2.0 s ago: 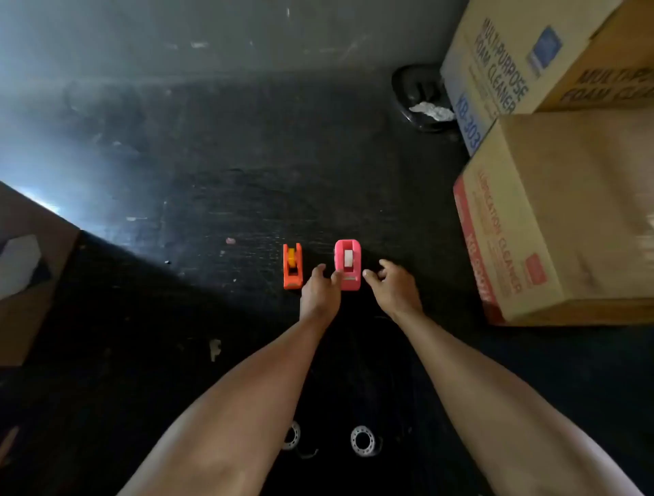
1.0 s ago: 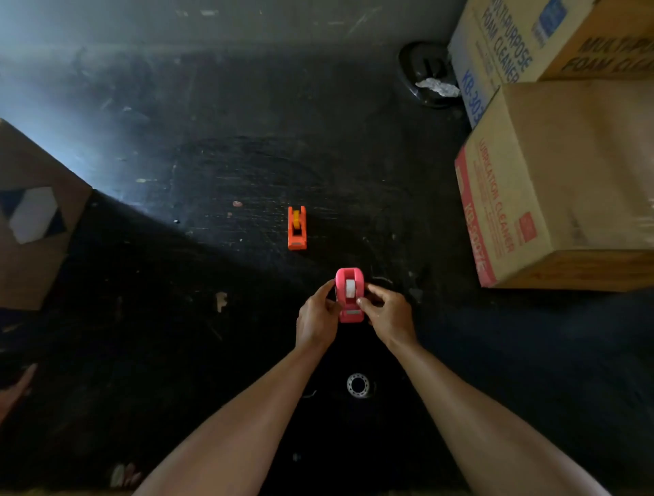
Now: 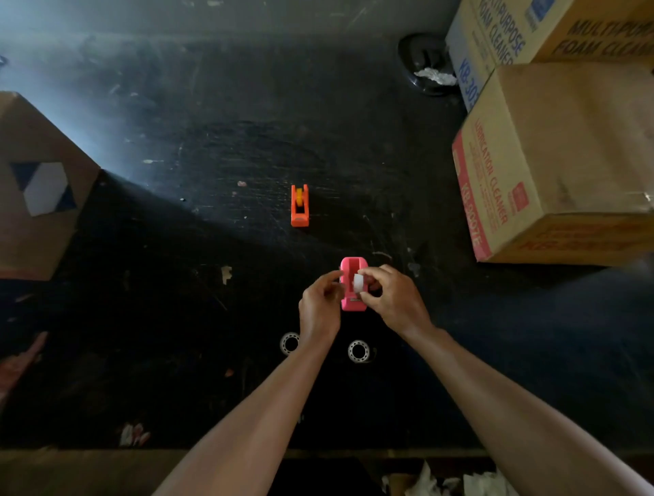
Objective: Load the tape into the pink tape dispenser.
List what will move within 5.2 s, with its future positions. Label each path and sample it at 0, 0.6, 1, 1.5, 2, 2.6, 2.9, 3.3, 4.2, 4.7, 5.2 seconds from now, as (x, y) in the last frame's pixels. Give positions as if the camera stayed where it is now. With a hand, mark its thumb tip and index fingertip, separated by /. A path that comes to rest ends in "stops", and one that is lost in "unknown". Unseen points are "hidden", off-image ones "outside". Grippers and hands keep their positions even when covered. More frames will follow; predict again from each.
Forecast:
thin white tape roll: (359, 282) (359, 309) (388, 320) (398, 331) (397, 330) hidden hidden hidden hidden hidden hidden
clear plastic spindle: hidden (350, 310) (346, 321) (338, 328) (337, 339) (341, 330) (341, 328) (344, 320) (347, 311) stops
clear tape roll: (359, 352) (359, 352) (359, 352) (359, 352) (359, 352) (363, 336) (365, 332) (364, 327) (360, 313) (361, 311) (357, 315)
left hand: (339, 286)/(342, 272) (343, 307)/(351, 308) (334, 318)/(339, 320) (325, 325)/(332, 328) (325, 336)/(332, 337) (328, 327)/(334, 328) (329, 325)/(334, 326) (331, 317)/(337, 316) (343, 308)/(349, 308) (344, 308)/(349, 306) (339, 312)/(345, 313)
right hand: (360, 292)/(360, 268) (361, 320)/(358, 294) (386, 331)/(388, 314) (388, 343)/(400, 310) (352, 365)/(358, 335) (357, 350)/(366, 327) (358, 347)/(365, 322) (355, 341)/(368, 317) (354, 328)/(361, 298) (355, 327)/(362, 296) (352, 330)/(356, 298)

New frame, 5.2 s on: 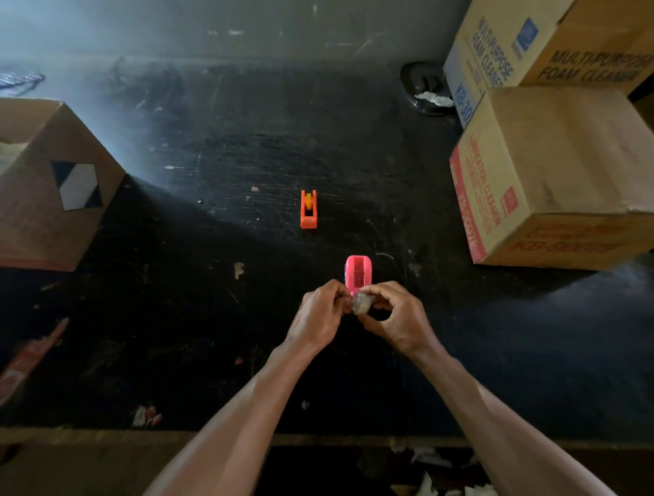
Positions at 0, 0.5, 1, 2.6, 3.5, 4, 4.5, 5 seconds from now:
clear tape roll: (362, 304) (357, 297) (360, 290) (361, 271) stops
left hand: (345, 301)/(351, 302) (338, 294)/(353, 300) (347, 289)/(353, 289) (351, 271)/(354, 265) (350, 274)/(356, 258) (345, 274)/(354, 263) (344, 275)/(356, 261) (350, 273)/(356, 255)
right hand: (357, 317)/(361, 288) (353, 311)/(356, 281) (357, 302)/(366, 270) (360, 274)/(360, 272) (366, 276)/(364, 272) (365, 281)/(362, 274) stops

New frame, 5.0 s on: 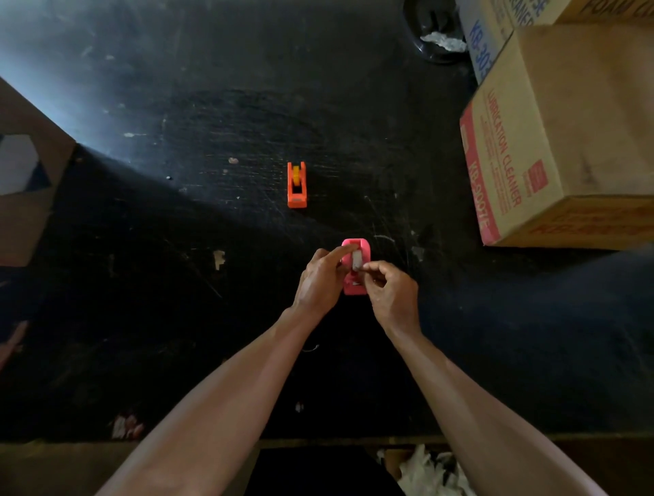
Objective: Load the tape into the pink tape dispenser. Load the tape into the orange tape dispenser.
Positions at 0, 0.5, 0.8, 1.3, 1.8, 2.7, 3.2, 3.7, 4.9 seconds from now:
pink tape dispenser: (357, 267) (357, 267) (357, 267) (357, 267) (357, 267) (356, 220) (348, 169) stops
orange tape dispenser body: (298, 185) (298, 185) (298, 185) (298, 185) (298, 185) (298, 185) (298, 185) (298, 185) (320, 279)
orange dispenser side cover: (289, 184) (289, 184) (289, 184) (289, 184) (289, 184) (289, 184) (289, 184) (289, 184) (303, 278)
clear tape roll: (358, 260) (357, 254) (358, 253) (357, 253) (357, 252) (361, 218) (351, 166) stops
yellow tape roll: (296, 175) (296, 175) (296, 175) (296, 175) (296, 175) (296, 175) (296, 175) (296, 175) (317, 267)
left hand: (345, 262)/(353, 242) (346, 255)/(355, 236) (345, 255)/(355, 235) (346, 255)/(355, 234) (342, 254)/(352, 231) (295, 235)/(274, 217) (297, 237)/(276, 215) (285, 201)/(267, 193) (301, 272)/(299, 255)
right hand: (365, 275)/(360, 266) (362, 274)/(359, 266) (360, 280)/(360, 274) (357, 286)/(357, 278) (366, 301)/(365, 286) (341, 237)/(370, 226) (331, 185)/(365, 174) (319, 224)/(351, 215) (324, 276)/(321, 271)

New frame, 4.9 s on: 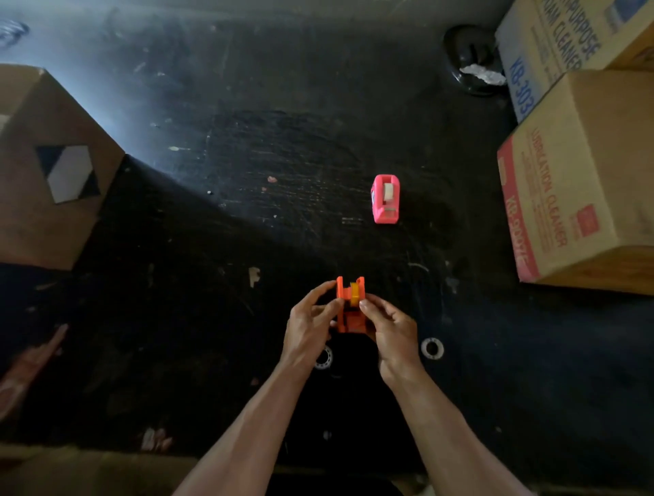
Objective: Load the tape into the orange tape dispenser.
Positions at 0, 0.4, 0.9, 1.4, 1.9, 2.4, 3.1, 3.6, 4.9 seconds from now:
orange tape dispenser body: (356, 306) (380, 336) (384, 347) (392, 351) (410, 346) (397, 363) (395, 375) (397, 356) (396, 332)
orange dispenser side cover: (340, 304) (285, 322) (279, 324) stops
clear tape roll: (323, 357) (323, 357) (323, 357) (323, 357) (323, 357) (323, 356) (323, 354) (370, 331) (393, 317)
yellow tape roll: (355, 294) (377, 326) (380, 337) (389, 338) (340, 307) stops
left hand: (338, 298)/(336, 280) (288, 321)/(276, 300) (323, 332)/(308, 309) (387, 348)/(386, 322) (347, 314)/(337, 291) (337, 339)/(315, 312) (333, 366)/(327, 337) (373, 343)/(364, 316) (344, 313)/(333, 287)
right hand: (361, 304)/(358, 298) (387, 336)/(386, 327) (391, 346)/(388, 335) (399, 348)/(398, 344) (415, 344)/(415, 337) (401, 361)/(400, 352) (399, 375)/(397, 364) (402, 355)/(400, 343) (400, 330)/(399, 320)

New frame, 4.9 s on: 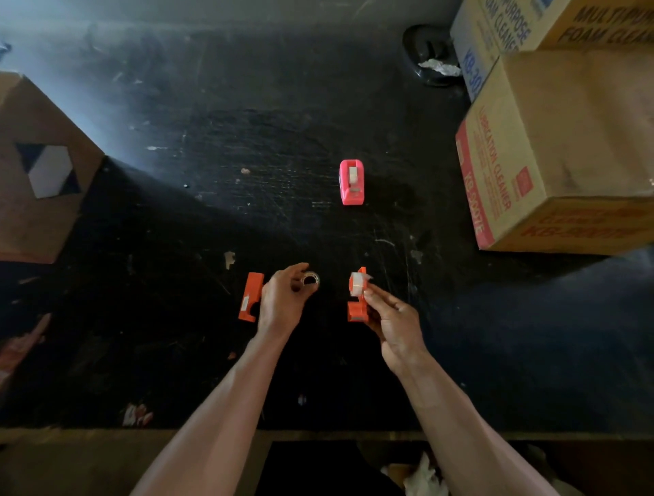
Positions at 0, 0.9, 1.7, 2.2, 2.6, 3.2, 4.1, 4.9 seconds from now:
orange tape dispenser body: (361, 297) (354, 303) (356, 305) (356, 304) (355, 302) (353, 300) (350, 303) (349, 305)
orange dispenser side cover: (250, 297) (254, 291) (334, 300) (340, 302) (342, 301) (340, 297) (340, 300) (338, 303)
clear tape roll: (357, 283) (351, 290) (351, 292) (354, 291) (353, 289) (351, 287) (348, 292) (346, 295)
left hand: (314, 285)/(303, 262) (271, 296)/(250, 266) (339, 307)/(326, 278) (348, 308)/(334, 275) (341, 308)/(336, 279) (341, 304)/(336, 275) (342, 309)/(340, 280) (337, 310)/(343, 277)
right hand: (362, 293)/(361, 284) (357, 296)/(356, 287) (359, 302)/(356, 293) (362, 302)/(358, 292) (362, 298)/(357, 289) (359, 295)/(353, 290) (357, 299)/(351, 294) (351, 285)/(346, 288)

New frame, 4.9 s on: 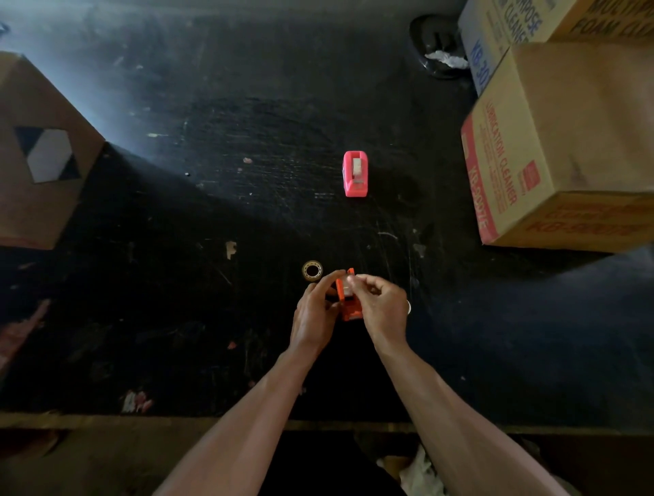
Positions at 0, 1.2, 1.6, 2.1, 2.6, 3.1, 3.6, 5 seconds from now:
left hand: (339, 302)/(345, 269) (338, 287)/(346, 270) stops
right hand: (353, 277)/(348, 279) (360, 305)/(357, 298) (366, 335)/(359, 329) (370, 309)/(372, 298) (362, 304)/(358, 309) (356, 308)/(355, 313) (353, 312)/(351, 313) (357, 322)/(362, 331)

